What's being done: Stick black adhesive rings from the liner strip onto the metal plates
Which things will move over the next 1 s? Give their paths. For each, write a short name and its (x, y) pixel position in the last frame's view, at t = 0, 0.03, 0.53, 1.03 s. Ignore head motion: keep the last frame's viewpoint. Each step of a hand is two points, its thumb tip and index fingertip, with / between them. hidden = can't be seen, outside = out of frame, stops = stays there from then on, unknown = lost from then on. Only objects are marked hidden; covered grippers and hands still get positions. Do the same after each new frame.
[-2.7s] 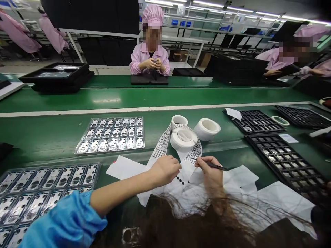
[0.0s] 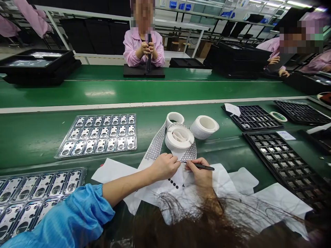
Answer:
black tweezers: (201, 166) (201, 166) (214, 176) outside
right hand: (187, 159)/(190, 163) (187, 159)/(190, 163) (197, 166)/(203, 172) outside

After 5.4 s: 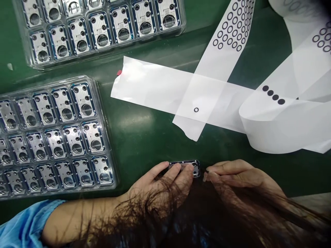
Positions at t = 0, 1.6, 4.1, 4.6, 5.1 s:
metal plate with round cutout: (185, 169) (185, 169) (183, 178) stops

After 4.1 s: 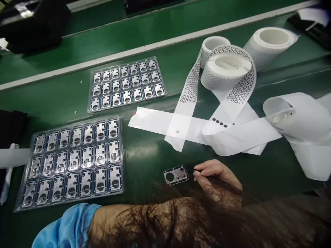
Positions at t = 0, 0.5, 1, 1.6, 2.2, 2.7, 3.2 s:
black tweezers: hidden hidden (233, 82) (210, 97) (212, 99) stops
right hand: (196, 172)/(203, 179) (199, 172)/(206, 178) (210, 82)/(216, 86) (193, 95)/(197, 98) (194, 98)/(198, 100) stops

